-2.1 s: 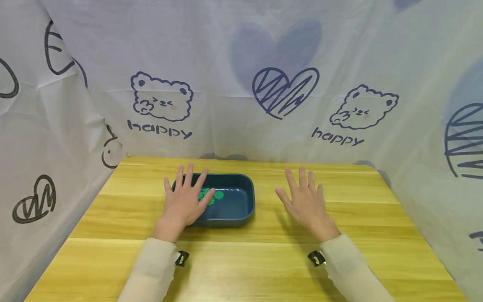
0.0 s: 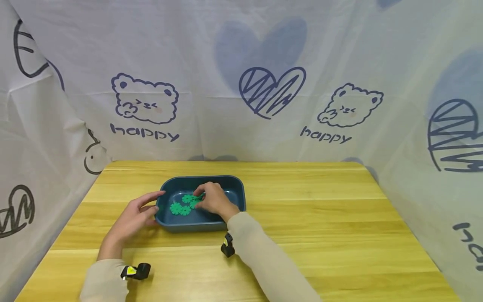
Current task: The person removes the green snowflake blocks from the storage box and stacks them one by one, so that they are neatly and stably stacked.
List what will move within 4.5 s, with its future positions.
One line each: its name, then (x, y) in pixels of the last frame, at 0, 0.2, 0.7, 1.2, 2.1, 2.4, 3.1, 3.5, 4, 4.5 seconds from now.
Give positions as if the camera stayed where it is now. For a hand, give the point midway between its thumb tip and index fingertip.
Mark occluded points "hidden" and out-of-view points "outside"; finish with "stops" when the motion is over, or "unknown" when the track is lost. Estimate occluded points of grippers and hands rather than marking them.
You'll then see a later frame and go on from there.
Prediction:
green snowflake block: (195, 204) (194, 203) (193, 206) (192, 208) (207, 202) (215, 201) (244, 199) (255, 203) (268, 208) (280, 213)
right hand: (195, 199) (194, 200) (194, 202) (194, 203) (209, 197) (216, 195) (243, 194) (254, 197) (266, 202) (276, 206)

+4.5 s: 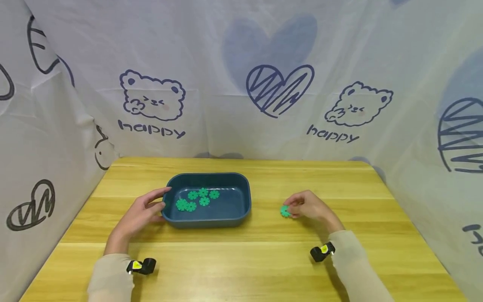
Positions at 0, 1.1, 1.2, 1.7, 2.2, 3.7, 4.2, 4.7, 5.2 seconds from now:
right hand: (282, 204) (281, 207) (281, 207) (282, 206) (271, 191) (210, 191) (203, 200) stops

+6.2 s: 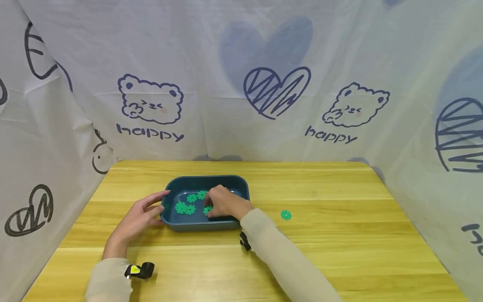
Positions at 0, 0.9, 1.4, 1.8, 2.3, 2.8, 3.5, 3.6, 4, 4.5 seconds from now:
green snowflake block: (208, 211) (211, 204) (227, 197) (247, 194) (261, 199) (276, 202) (286, 209) (286, 211) stops
right hand: (206, 208) (211, 203) (226, 194) (245, 192) (258, 195) (272, 199) (282, 205) stops

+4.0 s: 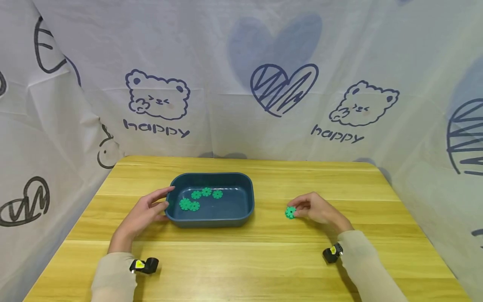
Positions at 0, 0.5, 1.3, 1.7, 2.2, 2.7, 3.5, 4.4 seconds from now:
right hand: (287, 206) (286, 207) (284, 212) (285, 212) (285, 210) (284, 211) (284, 203) (241, 187)

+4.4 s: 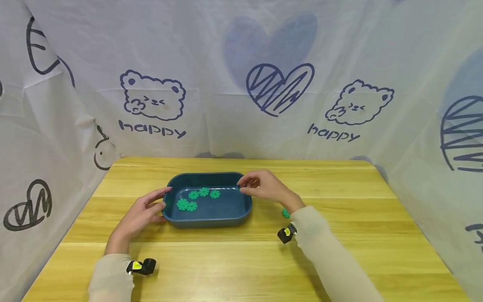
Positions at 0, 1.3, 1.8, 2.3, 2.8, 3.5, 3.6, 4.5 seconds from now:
green snowflake block: (215, 194) (214, 194) (214, 199) (212, 198) (221, 193) (252, 193) (255, 194) (285, 203)
right hand: (238, 187) (213, 192) (212, 197) (210, 195) (220, 191) (248, 192) (252, 193) (280, 201)

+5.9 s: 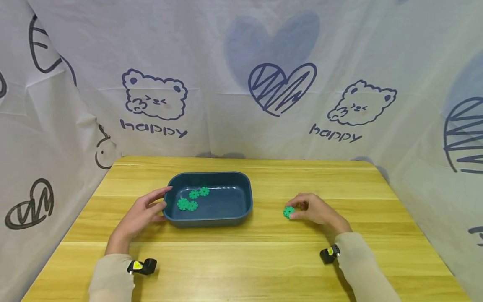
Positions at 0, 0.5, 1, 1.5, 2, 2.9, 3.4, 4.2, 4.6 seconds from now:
right hand: (283, 209) (283, 209) (283, 210) (282, 211) (282, 210) (281, 201) (257, 191) (224, 195) (211, 195)

